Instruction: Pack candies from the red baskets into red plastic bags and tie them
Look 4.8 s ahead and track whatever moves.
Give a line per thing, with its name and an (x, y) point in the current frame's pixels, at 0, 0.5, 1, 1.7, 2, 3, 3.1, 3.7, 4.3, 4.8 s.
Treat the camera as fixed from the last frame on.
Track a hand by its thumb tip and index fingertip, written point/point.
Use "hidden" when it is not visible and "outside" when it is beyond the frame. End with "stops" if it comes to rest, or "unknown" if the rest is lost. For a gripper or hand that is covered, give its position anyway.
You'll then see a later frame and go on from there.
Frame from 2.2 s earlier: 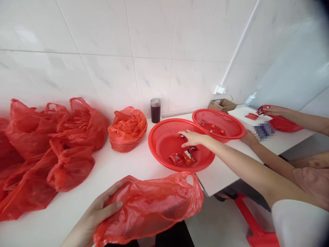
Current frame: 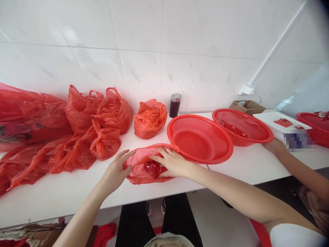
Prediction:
red plastic bag: (149, 165) (155, 170) (140, 174) (135, 175) (136, 169) (138, 171) (140, 170) (144, 164) (148, 162) (117, 145)
left hand: (132, 164)/(136, 150) (118, 188)/(127, 183) (101, 144)/(114, 145) (140, 139)/(144, 153) (137, 158)/(143, 162) (127, 157)/(131, 161) (130, 153)/(133, 158) (129, 156)/(129, 159) (130, 158)/(129, 151) (113, 143)/(113, 142)
right hand: (160, 175)/(151, 158) (191, 150)/(187, 150) (180, 124)/(170, 124) (146, 150)/(150, 152) (144, 144)/(136, 141) (148, 151)/(146, 153) (150, 151)/(149, 153) (158, 147)/(158, 149) (163, 142)/(161, 145) (159, 144)/(161, 144)

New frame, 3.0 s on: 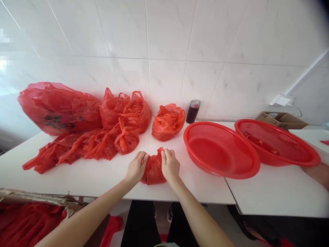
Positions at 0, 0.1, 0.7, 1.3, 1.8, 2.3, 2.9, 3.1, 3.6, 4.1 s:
red plastic bag: (153, 169) (155, 169) (158, 164) (162, 163) (136, 142) (142, 162) (142, 162) (142, 162) (142, 162) (143, 158)
knotted red plastic bag: (126, 140) (126, 140) (126, 140) (126, 140) (126, 140) (121, 137) (128, 150) (129, 151) (128, 154) (130, 148)
left hand: (146, 154)/(148, 158) (148, 151)/(149, 156) (146, 154)/(144, 157) (147, 156)/(147, 149) (134, 139)/(133, 139) (125, 135)/(118, 133) (122, 148)/(120, 148) (121, 152)/(119, 160) (120, 149)/(120, 156) (126, 145)/(124, 141)
right hand: (165, 152)/(162, 153) (166, 153)/(164, 155) (173, 150)/(173, 152) (179, 146)/(176, 149) (175, 147)/(176, 148) (173, 148)/(172, 148) (133, 127)/(134, 133) (132, 129)/(135, 134) (131, 135)/(134, 135) (138, 153)/(148, 142)

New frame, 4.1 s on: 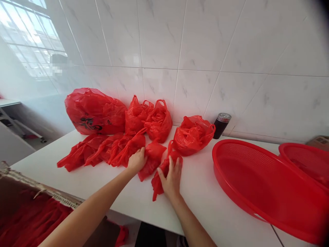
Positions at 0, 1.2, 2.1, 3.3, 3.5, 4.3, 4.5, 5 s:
red plastic bag: (164, 173) (156, 163) stops
knotted red plastic bag: (151, 158) (145, 154) stops
tied red plastic bag: (73, 157) (85, 151) outside hidden hidden hidden hidden hidden
tied red plastic bag: (94, 152) (94, 152) (94, 152) (80, 143) (20, 159) outside hidden hidden
tied red plastic bag: (105, 151) (105, 151) (105, 151) (105, 151) (105, 151) (105, 151) (105, 151) (87, 137)
left hand: (147, 154)/(146, 150) (92, 146)/(88, 145) outside (78, 133)/(80, 134) (5, 163)/(20, 154) unknown
right hand: (160, 166)/(171, 155) (164, 174)/(167, 165) (165, 175)/(170, 166) (164, 174)/(166, 169) stops

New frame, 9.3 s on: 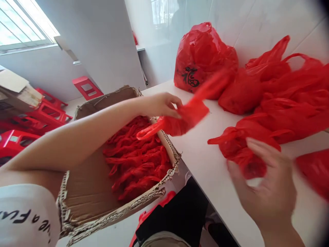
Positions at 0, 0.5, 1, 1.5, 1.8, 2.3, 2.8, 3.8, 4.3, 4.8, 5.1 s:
knotted red plastic bag: (239, 141) (239, 141) (239, 141) (239, 141) (239, 141) (239, 141) (239, 141) (201, 96) (128, 112) hidden hidden
tied red plastic bag: (184, 117) (134, 180) hidden hidden hidden hidden hidden hidden hidden hidden hidden
tied red plastic bag: (252, 129) (196, 140) (149, 154) (141, 163) (141, 169) (136, 181) (135, 179) hidden hidden hidden hidden
left hand: (181, 116)/(183, 114) (147, 160)/(145, 163) unknown
right hand: (231, 163)/(245, 145) (197, 125)/(198, 121) (156, 143)/(155, 140) (143, 164)/(142, 159) (145, 164)/(143, 163) (205, 168)/(204, 165) (219, 179)/(217, 176) (223, 179)/(220, 176) unknown

